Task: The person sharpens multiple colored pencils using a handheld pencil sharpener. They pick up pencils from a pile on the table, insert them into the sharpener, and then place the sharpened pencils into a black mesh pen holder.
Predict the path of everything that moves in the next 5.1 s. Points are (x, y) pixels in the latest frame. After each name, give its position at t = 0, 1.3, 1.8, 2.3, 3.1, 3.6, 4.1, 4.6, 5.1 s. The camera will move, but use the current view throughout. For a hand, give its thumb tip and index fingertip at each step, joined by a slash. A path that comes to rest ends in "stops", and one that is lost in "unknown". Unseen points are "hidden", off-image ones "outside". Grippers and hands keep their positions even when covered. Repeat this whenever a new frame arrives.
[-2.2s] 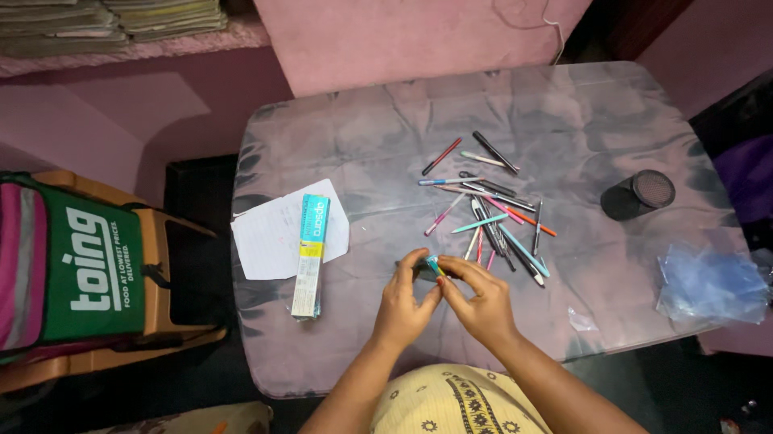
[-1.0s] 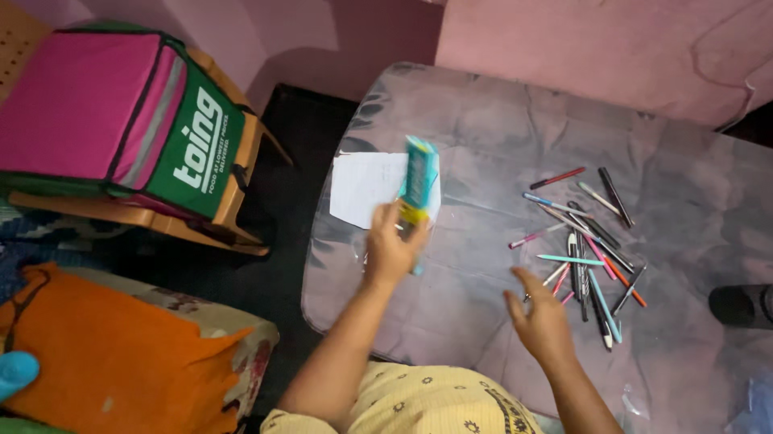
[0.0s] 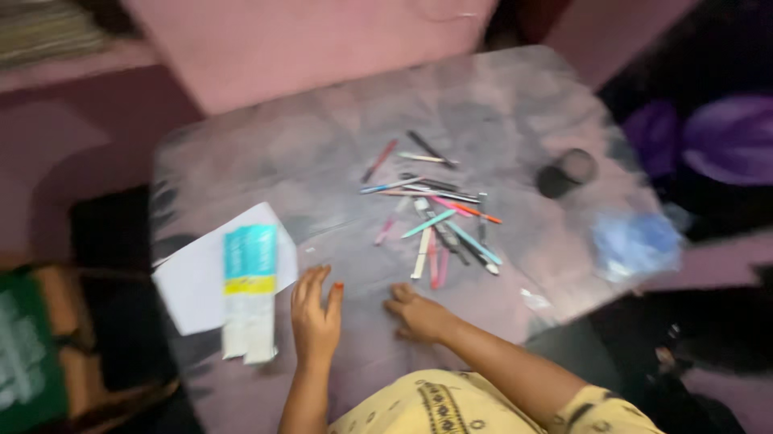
black mesh pen holder: (565, 174) (542, 171) (544, 168) (501, 217) (365, 264) stops
light blue pen: (475, 244) (475, 244) (475, 244) (475, 244) (475, 244) (475, 244) (476, 244) (469, 247) (447, 282)
left hand: (338, 284)/(327, 270) (514, 263)/(504, 247) (528, 263)/(517, 246) (536, 261)/(476, 224) (375, 313)/(334, 290) (373, 304)/(362, 281) (414, 308)/(411, 285) (409, 312)/(408, 290) (452, 305)/(453, 267)
right hand: (402, 336)/(387, 302) (559, 176)/(561, 174) (562, 181)/(537, 184) (534, 226)/(521, 219) (389, 281)/(383, 266) (474, 249)/(469, 230) (493, 264)/(495, 258) (488, 267)/(496, 259) (457, 278)/(457, 269)

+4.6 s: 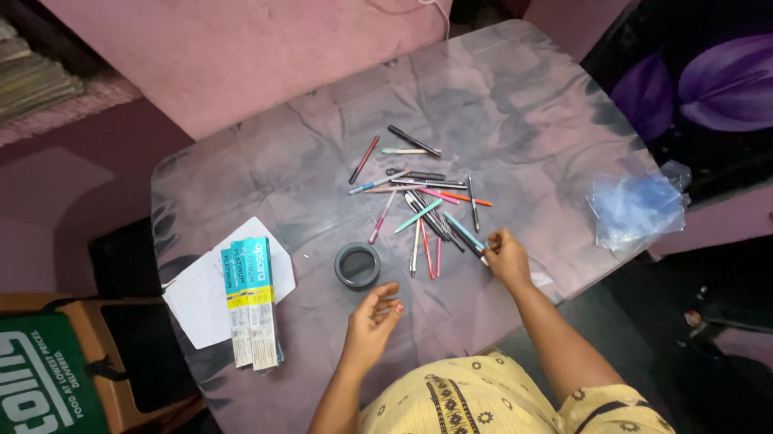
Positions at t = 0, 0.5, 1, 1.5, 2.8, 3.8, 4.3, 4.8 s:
black mesh pen holder: (358, 266) (358, 266) (358, 266) (358, 266) (358, 266) (338, 268) (371, 250) (379, 250)
light blue pen: (464, 231) (432, 274) (418, 276) (403, 273) (328, 277) (357, 259) (372, 249) (372, 249)
black pen with white tip: (467, 244) (467, 244) (455, 237) (455, 246) (331, 294) (360, 272) stops
slim black and silver pen: (472, 203) (472, 203) (472, 203) (472, 203) (472, 203) (457, 195) (444, 213) (452, 204)
left hand: (399, 309)/(396, 287) (432, 300)/(426, 263) (418, 285)/(410, 273) (401, 285)/(396, 274) (334, 277)/(329, 269) (358, 275)/(336, 259) (392, 266)/(341, 243) (401, 261)/(351, 238)
right hand: (485, 250)/(493, 239) (441, 270)/(440, 260) (474, 254)/(473, 239) (475, 258)/(472, 241) (357, 283)/(347, 268) (470, 234)/(453, 224) (472, 228)/(456, 217) (465, 203)/(464, 196)

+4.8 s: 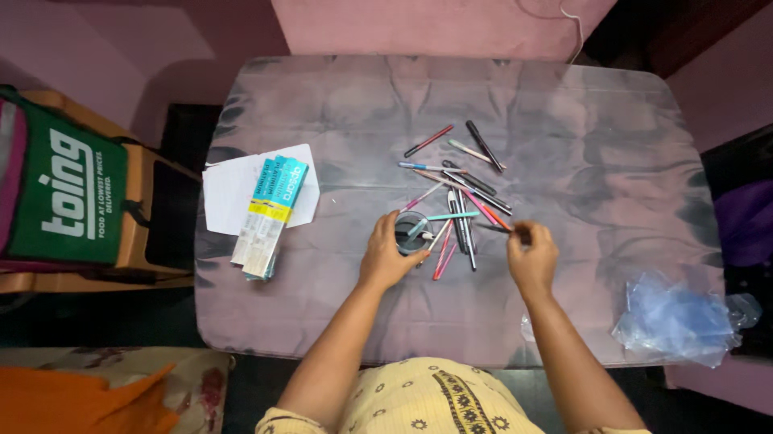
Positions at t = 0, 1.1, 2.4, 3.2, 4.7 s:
slim black and silver pen: (498, 228) (421, 234) hidden hidden hidden
orange pen: (494, 216) (494, 216) (494, 222) (502, 219) (410, 237)
left hand: (427, 253)/(394, 209) (426, 269)/(405, 218) (423, 258)/(391, 214) stops
right hand: (514, 232)/(517, 225) (416, 240)/(416, 227) (501, 247)/(516, 228) (533, 216)/(548, 202) (474, 214)/(478, 206)

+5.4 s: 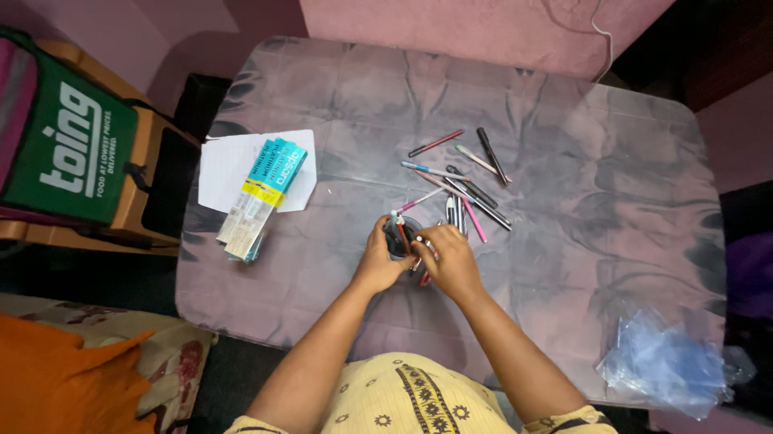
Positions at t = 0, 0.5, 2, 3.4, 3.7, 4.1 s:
teal Apsara pencil box: (266, 195) (266, 195) (266, 195) (271, 198) (261, 197) (282, 240)
bright pink pen: (473, 219) (474, 214) (411, 235) hidden hidden hidden
black and silver striped pencil: (479, 205) (479, 205) (484, 211) (392, 228) (389, 275) (367, 296)
left hand: (417, 259)/(389, 215) (418, 260)/(387, 215) (420, 259)/(392, 215) (264, 254)/(250, 228) (232, 247)/(227, 222) (217, 266)/(224, 238)
right hand: (415, 244)/(420, 234) (479, 237)/(479, 234) (496, 243)/(498, 235) (437, 236)/(446, 223) (421, 232)/(424, 220) (366, 227)/(364, 227)

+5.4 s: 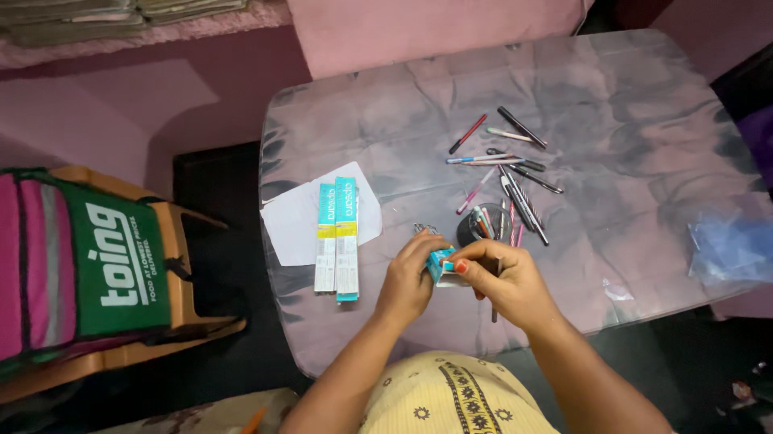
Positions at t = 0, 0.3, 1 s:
teal Apsara pencil box: (444, 265) (455, 255) (444, 245)
black and silver striped pencil: (496, 283) (512, 273) (553, 231)
left hand: (426, 269)/(444, 244) (432, 264)/(447, 237) (438, 256)/(440, 236)
right hand: (460, 265)/(454, 263) (483, 245)/(469, 245) (568, 227)/(580, 210)

